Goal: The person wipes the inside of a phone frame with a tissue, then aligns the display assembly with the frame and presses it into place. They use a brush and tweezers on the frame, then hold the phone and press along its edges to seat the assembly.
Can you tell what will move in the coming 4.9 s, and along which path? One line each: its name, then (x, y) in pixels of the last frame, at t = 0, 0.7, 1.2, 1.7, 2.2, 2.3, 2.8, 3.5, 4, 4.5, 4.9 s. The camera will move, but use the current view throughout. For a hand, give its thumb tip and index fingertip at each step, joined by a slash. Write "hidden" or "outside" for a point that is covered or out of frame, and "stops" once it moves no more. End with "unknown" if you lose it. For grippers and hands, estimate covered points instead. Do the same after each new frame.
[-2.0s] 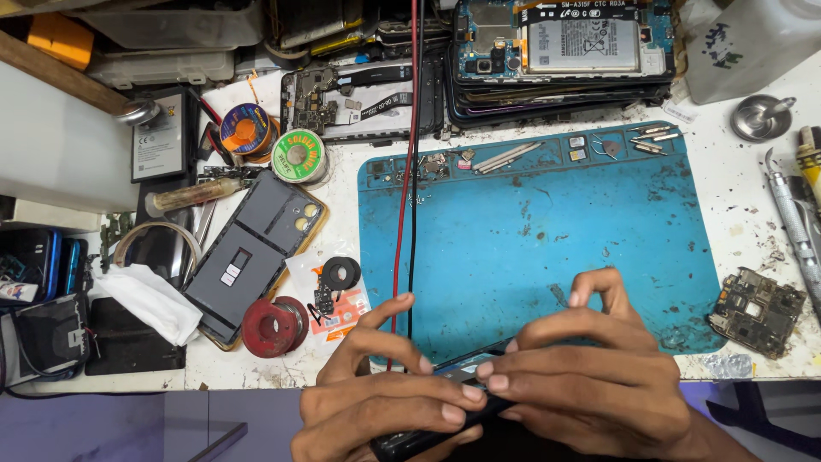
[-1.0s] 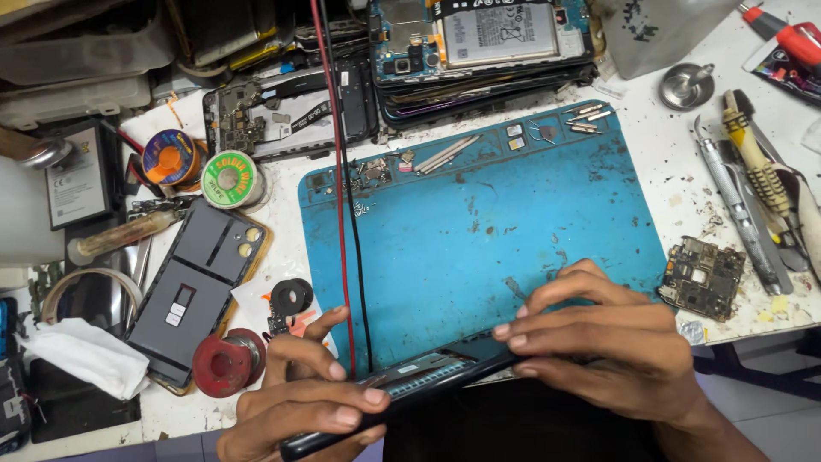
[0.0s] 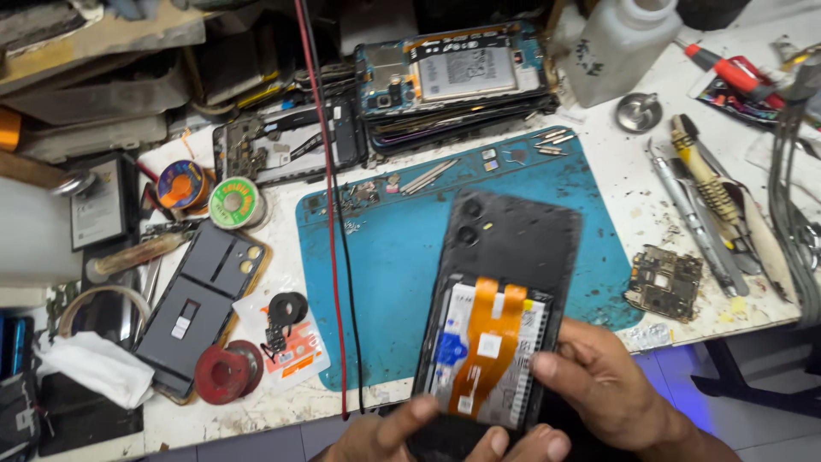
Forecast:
black smartphone with exposed battery and orange flex cable: (495, 329) (506, 348) (514, 355) (520, 364) (511, 375) (514, 382) (523, 389) (540, 413) (546, 413) (442, 314) (422, 335)
left hand: outside (492, 387)/(493, 339) (506, 394)/(503, 348) (509, 401)/(505, 354) (457, 402)/(492, 356) (439, 422)/(485, 370) (448, 448)/(473, 383) outside/(516, 413) outside/(526, 411) (459, 403)/(451, 342) (455, 400)/(426, 332)
right hand: (542, 362)/(503, 338) (551, 328)/(539, 279) (537, 330)/(526, 274) (524, 339)/(532, 266) (557, 296)/(520, 249) (565, 288)/(515, 254) (583, 312)/(521, 253) (604, 369)/(573, 361) (560, 349)/(553, 340) (551, 379)/(533, 349) (519, 397)/(510, 323)

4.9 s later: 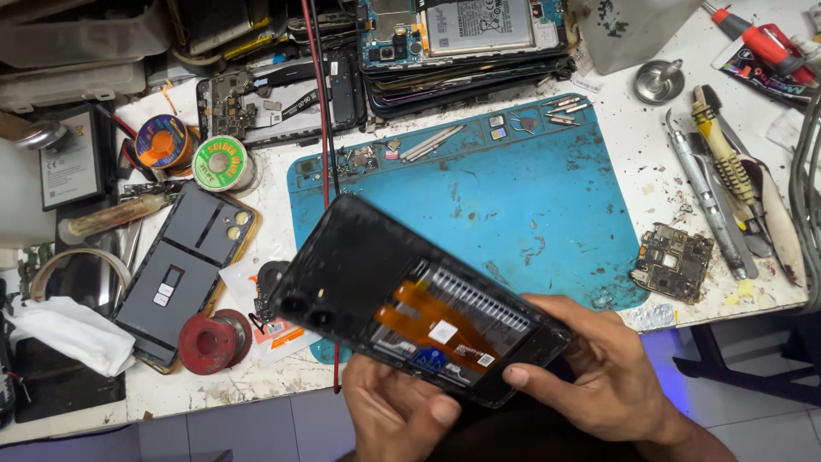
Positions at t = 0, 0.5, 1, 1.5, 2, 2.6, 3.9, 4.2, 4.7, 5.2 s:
black smartphone with exposed battery and orange flex cable: (417, 308) (402, 315) (433, 306) (462, 292) (468, 295) (477, 306) (526, 318) (499, 291) (490, 317) (444, 333)
left hand: (450, 374)/(422, 304) (427, 331)/(390, 272) (460, 359)/(438, 280) (475, 343)/(472, 287) (473, 322)/(478, 284) (484, 331)/(493, 306) (512, 357)/(533, 331) (515, 352)/(517, 296) (518, 337)/(493, 263) (492, 344)/(468, 279)
right hand: (514, 373)/(508, 298) (533, 330)/(525, 293) (564, 329)/(557, 310) (567, 312)/(560, 289) (569, 316)/(556, 294) (567, 322)/(569, 319) (591, 328)/(590, 324) (607, 311)/(599, 283) (575, 303)/(577, 304) (539, 345)/(545, 339)

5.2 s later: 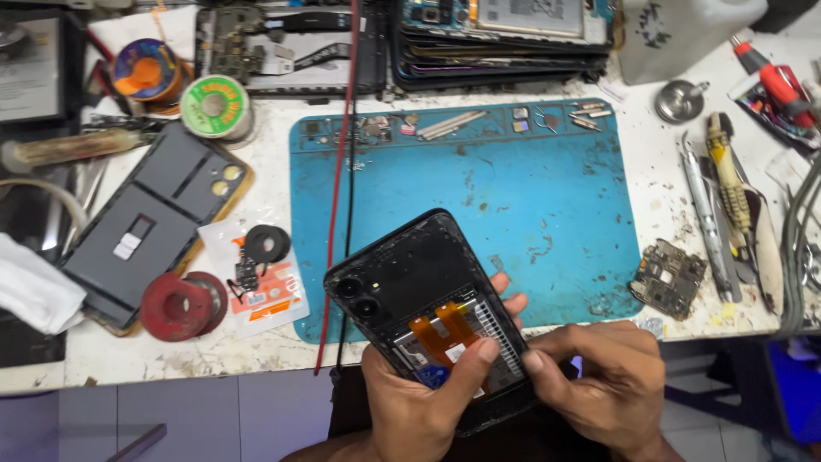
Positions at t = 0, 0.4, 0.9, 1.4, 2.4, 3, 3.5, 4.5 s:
black smartphone with exposed battery and orange flex cable: (434, 326) (421, 319) (428, 321) (439, 305) (463, 287) (422, 269) (418, 261) (412, 246)
left hand: (486, 343)/(469, 274) (477, 337)/(455, 271) (483, 337)/(457, 269) (493, 323)/(482, 262) (517, 307)/(515, 249) (486, 303)/(478, 240) (483, 289)/(468, 224) (474, 271)/(457, 206)
right hand: (525, 348)/(531, 343) (523, 360)/(522, 340) (517, 346)/(523, 340) (531, 344)/(544, 352) (533, 300)/(565, 329) (531, 346)/(527, 321) (530, 335)/(524, 306) (523, 321)/(516, 296)

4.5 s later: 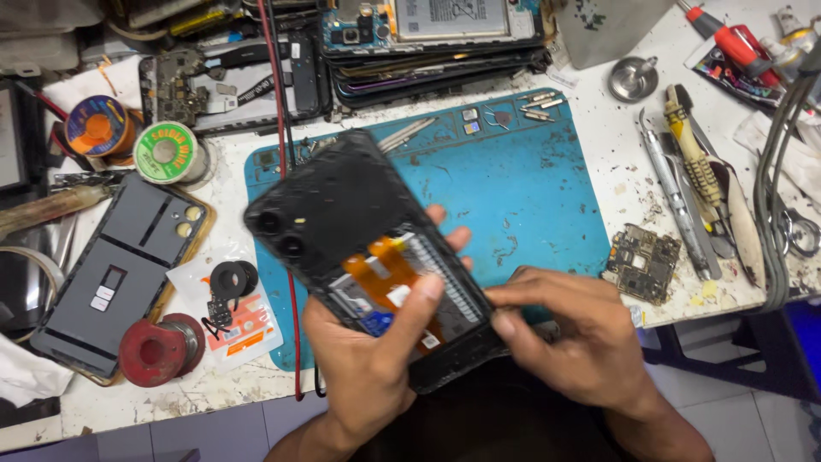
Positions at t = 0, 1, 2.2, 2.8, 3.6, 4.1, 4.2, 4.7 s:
black smartphone with exposed battery and orange flex cable: (377, 262) (411, 280) (444, 316) (440, 312) (431, 305) (453, 324) (464, 329) (457, 327)
left hand: (437, 281)/(414, 217) (466, 300)/(454, 241) (494, 342)/(492, 321) (492, 344)/(488, 322) (480, 336)/(480, 308) (498, 352)/(491, 332) (506, 354)/(499, 336) (504, 352)/(499, 331)
right hand: (503, 322)/(493, 298) (502, 303)/(528, 320) (516, 305)/(514, 267) (509, 297)/(514, 273) (515, 331)/(510, 269) (522, 293)/(525, 264) (521, 279)/(524, 253) (510, 265)/(514, 260)

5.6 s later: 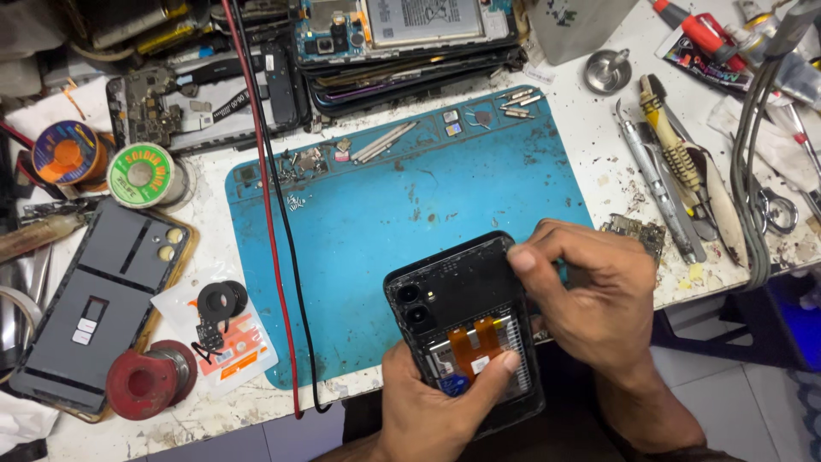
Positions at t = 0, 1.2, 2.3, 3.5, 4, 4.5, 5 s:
black smartphone with exposed battery and orange flex cable: (466, 338) (457, 336) (457, 344) (461, 353) (487, 367) (473, 364) (383, 321)
left hand: (509, 357)/(502, 327) (502, 357)/(497, 334) (502, 365)/(499, 319) (501, 379)/(499, 318) (516, 389)/(509, 352) (512, 387)/(508, 337) (434, 334)/(397, 271)
right hand: (515, 262)/(520, 274) (506, 262)/(513, 277) (513, 273)/(514, 215) (579, 231)/(590, 226) (547, 299)/(574, 273) (599, 270)/(593, 275) (541, 351)/(540, 328)

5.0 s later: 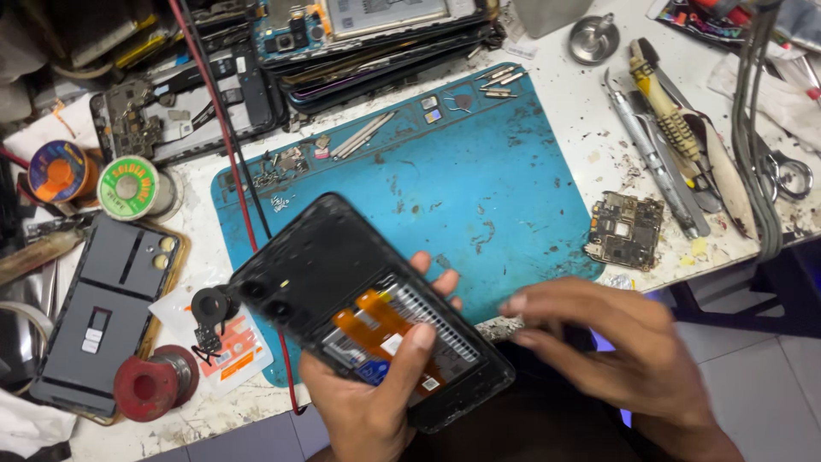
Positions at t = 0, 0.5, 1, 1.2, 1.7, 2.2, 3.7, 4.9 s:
black smartphone with exposed battery and orange flex cable: (372, 314) (314, 353) (335, 346) (355, 340) (312, 329) (322, 378) (341, 393) (336, 377)
left hand: (423, 325)/(386, 263) (385, 327)/(310, 288) (393, 334)/(321, 292) (405, 332)/(341, 283) (355, 323)/(294, 275) (387, 350)/(315, 309) (425, 370)/(284, 337) (424, 354)/(325, 312)
right hand: (539, 336)/(537, 313) (466, 317)/(481, 300) (496, 331)/(510, 325) (524, 371)/(528, 350) (527, 446)/(540, 395) (491, 348)/(494, 332) (490, 313)/(481, 290) (495, 291)/(482, 281)

